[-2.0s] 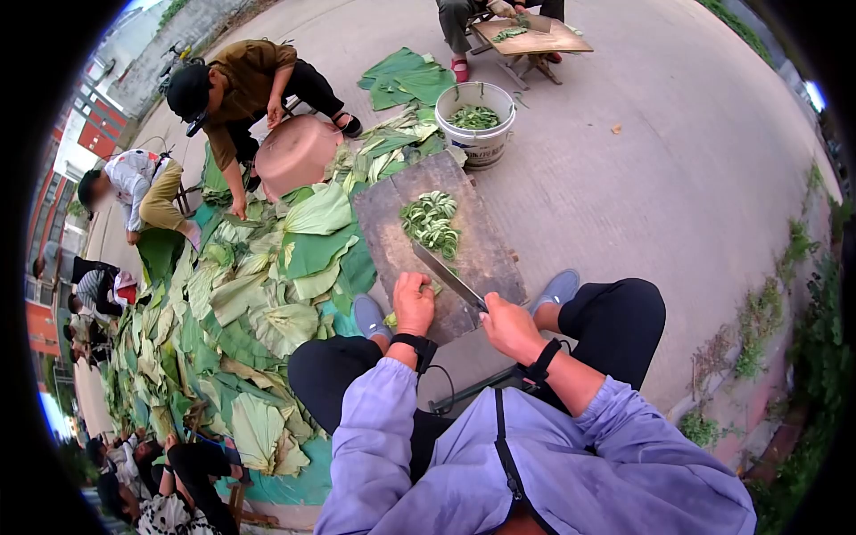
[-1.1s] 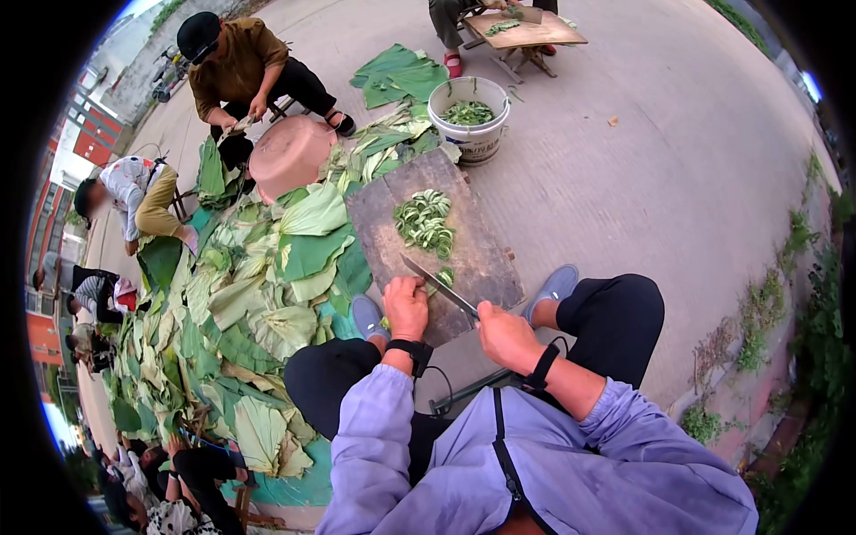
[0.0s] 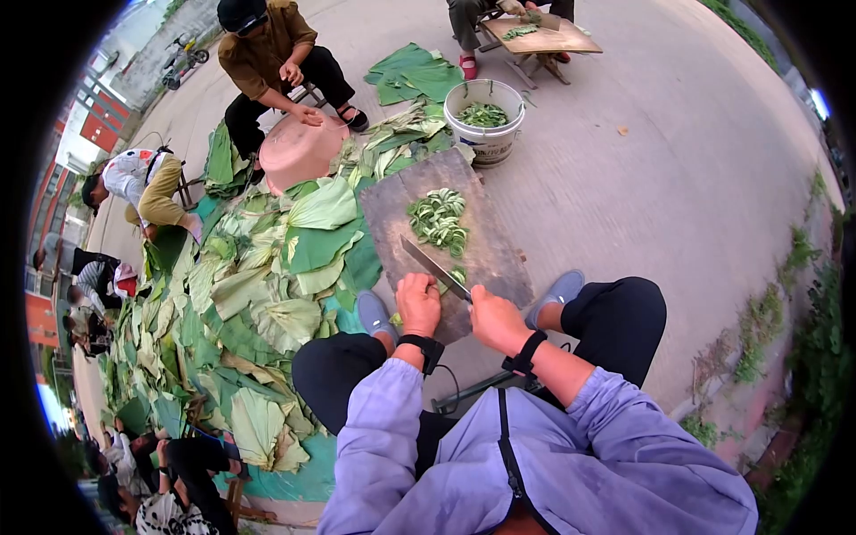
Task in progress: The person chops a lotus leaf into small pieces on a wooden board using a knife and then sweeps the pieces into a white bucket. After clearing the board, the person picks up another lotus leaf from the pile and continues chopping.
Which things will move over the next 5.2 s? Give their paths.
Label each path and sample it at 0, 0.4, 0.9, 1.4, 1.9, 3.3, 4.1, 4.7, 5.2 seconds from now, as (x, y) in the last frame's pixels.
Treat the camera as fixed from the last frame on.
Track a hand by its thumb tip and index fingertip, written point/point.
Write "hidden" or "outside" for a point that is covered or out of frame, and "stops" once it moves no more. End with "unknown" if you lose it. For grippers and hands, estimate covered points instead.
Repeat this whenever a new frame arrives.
kitchen cleaver: (435, 267) (447, 271) (449, 284) (443, 281) (439, 277) (448, 284) (433, 273) (450, 268) (450, 280)
right hand: (472, 306)/(481, 300) (484, 310)/(493, 305) (488, 322)/(497, 314) (485, 318)/(489, 314) (483, 314)/(486, 308) (489, 322)/(496, 317) (478, 312)/(479, 304) (484, 308)/(495, 303) (490, 317)/(499, 310)

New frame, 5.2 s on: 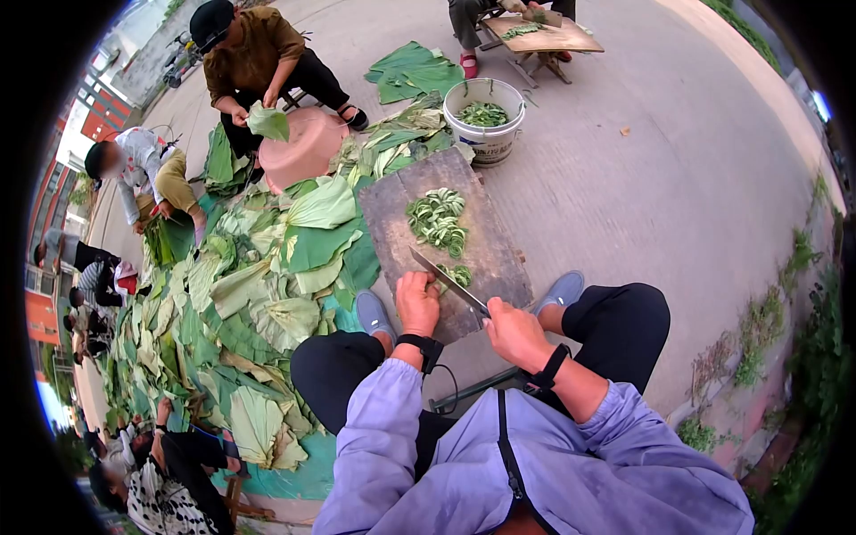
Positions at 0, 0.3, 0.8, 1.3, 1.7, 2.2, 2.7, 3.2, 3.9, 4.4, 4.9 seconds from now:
kitchen cleaver: (448, 281) (444, 279) (432, 269) (445, 273) (440, 274) (442, 283) (443, 286) (438, 280) (436, 279) (432, 279) (426, 275)
right hand: (487, 319)/(497, 312) (488, 317)/(493, 311) (477, 308)/(479, 300) (478, 310)/(488, 305) (484, 317)/(495, 310) (484, 323)/(494, 314) (481, 321)/(489, 316) (481, 316)/(486, 310) (481, 318)/(483, 310) (478, 317)/(480, 308) (469, 313)/(471, 304)

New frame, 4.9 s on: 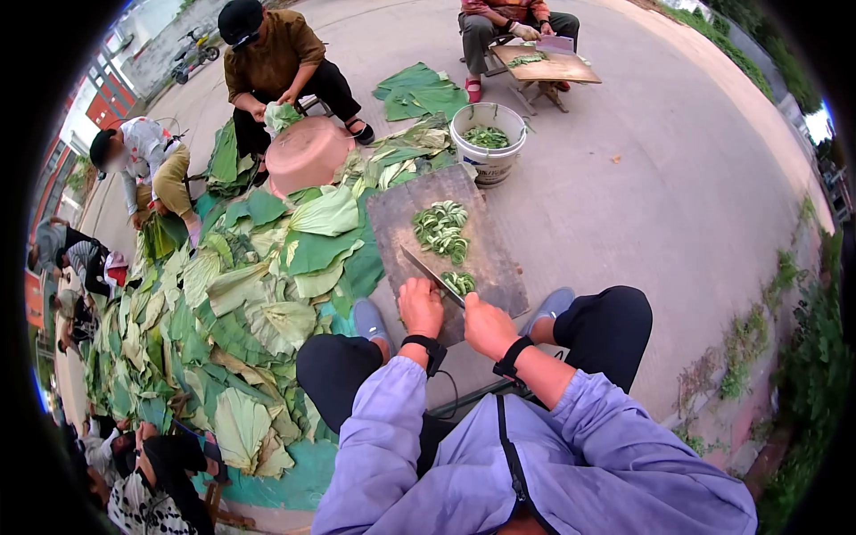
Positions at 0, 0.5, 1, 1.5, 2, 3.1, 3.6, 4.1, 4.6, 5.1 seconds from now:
kitchen cleaver: (433, 277) (443, 272) (446, 286) (448, 289) (439, 282) (444, 275) (447, 289) (441, 284) (431, 278) (433, 276)
right hand: (473, 314)/(474, 306) (477, 307)/(487, 302) (484, 322)/(493, 315) (487, 324)/(491, 319) (482, 319)/(483, 314) (478, 313)/(488, 308) (481, 325)/(491, 319) (477, 320)/(485, 315) (467, 314)/(473, 308) (468, 312)/(477, 304)

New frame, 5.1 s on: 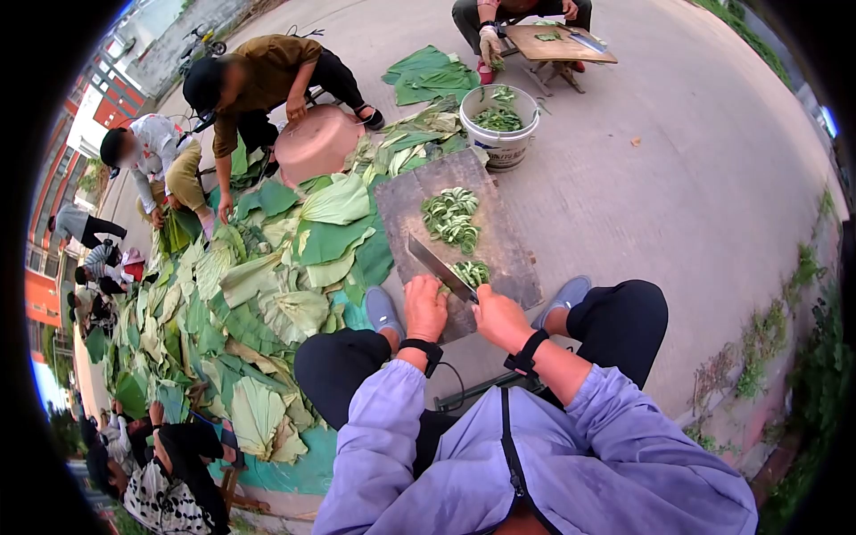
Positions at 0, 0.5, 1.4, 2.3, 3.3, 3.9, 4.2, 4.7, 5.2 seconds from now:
kitchen cleaver: (440, 267) (450, 276) (455, 288) (442, 277) (440, 267) (450, 247) (463, 270) (454, 248) (459, 261)
right hand: (476, 305)/(486, 297) (485, 311)/(495, 305) (490, 324)/(500, 319) (477, 312)/(487, 307) (486, 283)/(494, 274) (493, 276)/(504, 265) (507, 293)/(515, 281) (496, 272)/(505, 263) (500, 302)/(506, 295)

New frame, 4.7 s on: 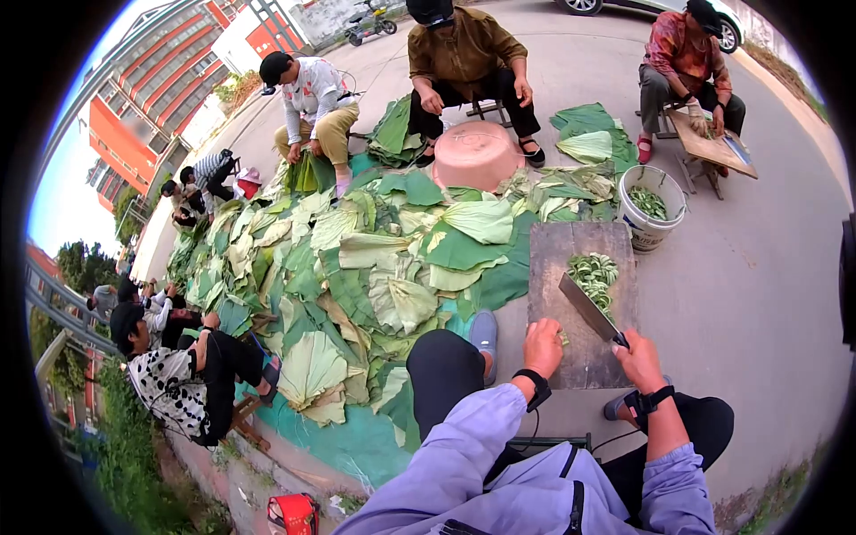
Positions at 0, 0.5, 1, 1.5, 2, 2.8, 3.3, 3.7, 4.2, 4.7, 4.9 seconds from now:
kitchen cleaver: (588, 309) (590, 322) (586, 337) (586, 343) (589, 350) (586, 350) (579, 333) (574, 319) (583, 325) (580, 335) (578, 337)
right hand: (615, 344)/(624, 340) (608, 372)/(615, 368) (604, 383)/(612, 379) (603, 385)/(610, 383) (602, 388)/(607, 386) (599, 389)/(604, 385) (595, 377)/(603, 375) (588, 364)/(598, 362) (596, 370)/(605, 369) (595, 380)/(605, 378) (593, 381)/(603, 380)

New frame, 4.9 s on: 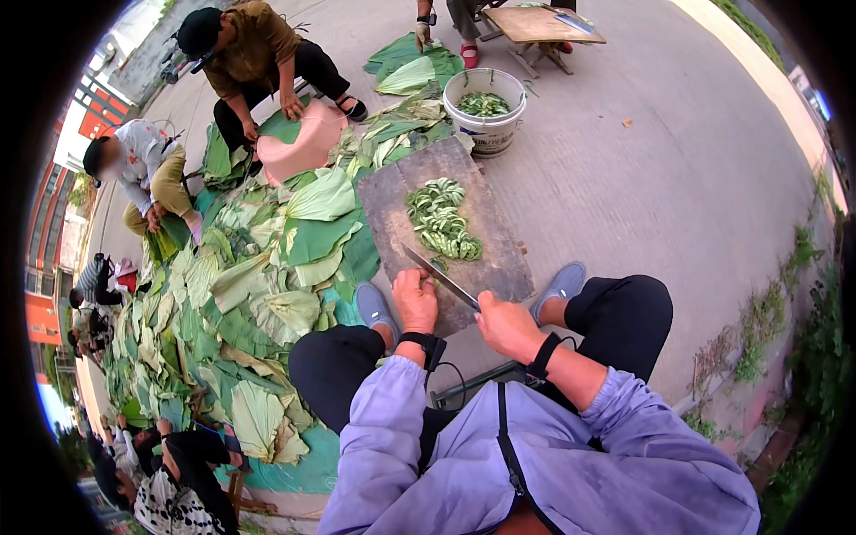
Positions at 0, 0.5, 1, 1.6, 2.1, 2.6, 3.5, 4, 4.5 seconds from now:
kitchen cleaver: (440, 277) (438, 274) (427, 268) (441, 262) (444, 266) (443, 266) (436, 264) stops
right hand: (479, 314)/(490, 308) (478, 313)/(487, 306) (468, 304)/(474, 298) (478, 300)/(489, 294) (481, 305)/(493, 298) (479, 305)/(492, 298) (476, 302)/(482, 296) stops

